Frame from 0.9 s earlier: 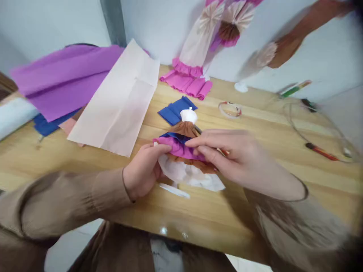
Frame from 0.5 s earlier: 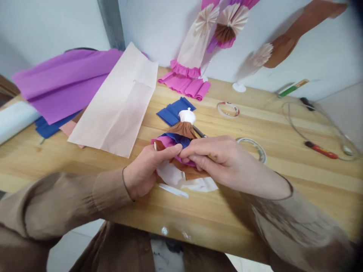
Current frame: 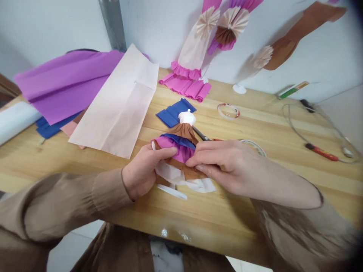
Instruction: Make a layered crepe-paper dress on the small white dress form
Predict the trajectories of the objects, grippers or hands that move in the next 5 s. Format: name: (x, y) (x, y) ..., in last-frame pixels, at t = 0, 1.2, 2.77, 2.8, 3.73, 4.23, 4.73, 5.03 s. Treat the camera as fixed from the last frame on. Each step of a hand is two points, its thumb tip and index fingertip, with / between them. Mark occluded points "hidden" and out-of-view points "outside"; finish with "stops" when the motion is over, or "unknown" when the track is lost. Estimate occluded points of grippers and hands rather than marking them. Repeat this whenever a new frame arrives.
white dress form with layered crepe-paper dress: (181, 151) (181, 151) (182, 155) (183, 155) (180, 156) (177, 157) stops
left hand: (181, 149)/(184, 147) (176, 144)/(180, 141) (172, 140)/(186, 138) (171, 140)/(185, 139) (174, 150)/(183, 153) (169, 153)/(188, 159) (164, 166)/(172, 174) (165, 167)/(171, 176)
right hand: (198, 163)/(188, 173) (187, 148)/(176, 143) (209, 141)/(191, 145) (210, 142)/(193, 147) unknown

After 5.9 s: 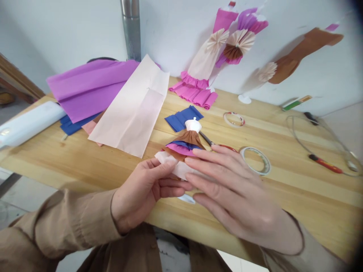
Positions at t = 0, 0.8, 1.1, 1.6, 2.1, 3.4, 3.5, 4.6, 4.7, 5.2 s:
white dress form with layered crepe-paper dress: (185, 153) (185, 154) (188, 157) (191, 153) (194, 159) (192, 159) (192, 159) (190, 157) (190, 157) (185, 158)
left hand: (177, 160)/(185, 168) (172, 158)/(184, 171) (167, 159)/(173, 174) (161, 164)/(172, 169) (150, 147)/(148, 154) (178, 160)/(191, 157) (178, 158)/(191, 157) (160, 172)/(160, 170) (158, 173)/(156, 171) (160, 164)/(164, 150)
right hand: (199, 191)/(187, 179) (194, 184)/(193, 185) (218, 227)/(204, 230) (197, 199)/(188, 201) (224, 207)/(222, 203) (206, 171)/(197, 161) (204, 174)/(196, 162) (211, 140)/(207, 144) (210, 141)/(207, 144) (204, 140)/(203, 145)

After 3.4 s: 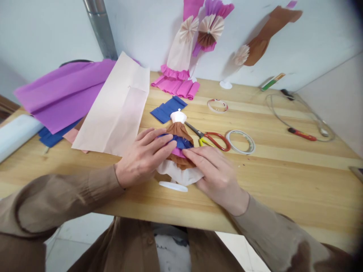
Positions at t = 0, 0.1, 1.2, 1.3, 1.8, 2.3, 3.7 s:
white dress form with layered crepe-paper dress: (178, 151) (178, 151) (178, 150) (178, 149) (172, 151) (170, 154) (164, 155)
left hand: (164, 155)/(177, 150) (164, 153)/(176, 150) (148, 169)/(148, 167) (146, 171)/(145, 169) (148, 161)/(151, 147) unknown
right hand: (192, 161)/(182, 153) (191, 164)/(181, 154) (194, 130)/(192, 135) (193, 131)/(192, 135) (186, 131)/(186, 136) (182, 135)/(182, 139) (183, 122)/(173, 119)

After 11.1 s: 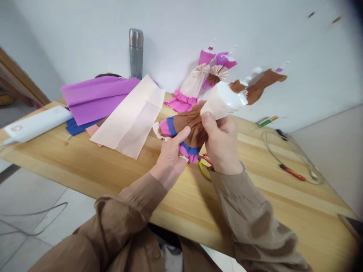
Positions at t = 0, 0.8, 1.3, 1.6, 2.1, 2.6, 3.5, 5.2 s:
white dress form with layered crepe-paper dress: (195, 122) (216, 125) (218, 124) (222, 123) (225, 124) (221, 130) (219, 130) (212, 124)
right hand: (203, 112)/(199, 107) (241, 99)/(228, 98) (246, 97)/(232, 97) (251, 97)/(237, 96) (257, 100)/(237, 97) (257, 112)/(229, 102) (252, 110)/(231, 102) (223, 101)/(224, 100)

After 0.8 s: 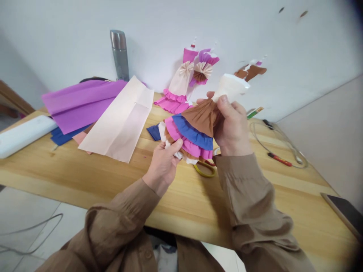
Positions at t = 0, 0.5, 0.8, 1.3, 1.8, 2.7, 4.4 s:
white dress form with layered crepe-paper dress: (200, 123) (203, 122) (206, 121) (209, 121) (205, 128) (203, 128) (196, 122)
left hand: (185, 137)/(180, 134) (192, 143)/(184, 136) (185, 140)/(181, 137) (175, 133)/(179, 129) (170, 130)/(181, 126) (168, 137)/(174, 130) (184, 144)/(179, 141)
right hand: (220, 96)/(210, 96) (224, 95)/(213, 95) (228, 94)/(217, 94) (233, 97)/(217, 94) (233, 109)/(210, 100) (229, 107)/(212, 100) (203, 100)/(206, 98)

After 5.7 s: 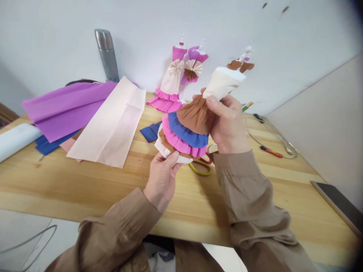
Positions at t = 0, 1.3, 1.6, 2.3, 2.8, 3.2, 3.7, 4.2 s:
white dress form with layered crepe-paper dress: (194, 119) (192, 124) (192, 129) (177, 127) (180, 139) (176, 144) (171, 156) (169, 156)
left hand: (181, 149)/(175, 146) (178, 117)/(174, 107) (195, 118)/(191, 116) (183, 89)/(180, 104) (188, 102)/(187, 112) (187, 117)/(178, 125) (180, 137)/(166, 139) (181, 123)/(168, 131)
right hand: (205, 97)/(206, 94) (200, 108)/(195, 94) (193, 123)/(187, 109) (203, 115)/(200, 98) (199, 114)/(191, 121) (190, 127)/(187, 133) (220, 144)/(216, 146) (228, 162)/(230, 162)

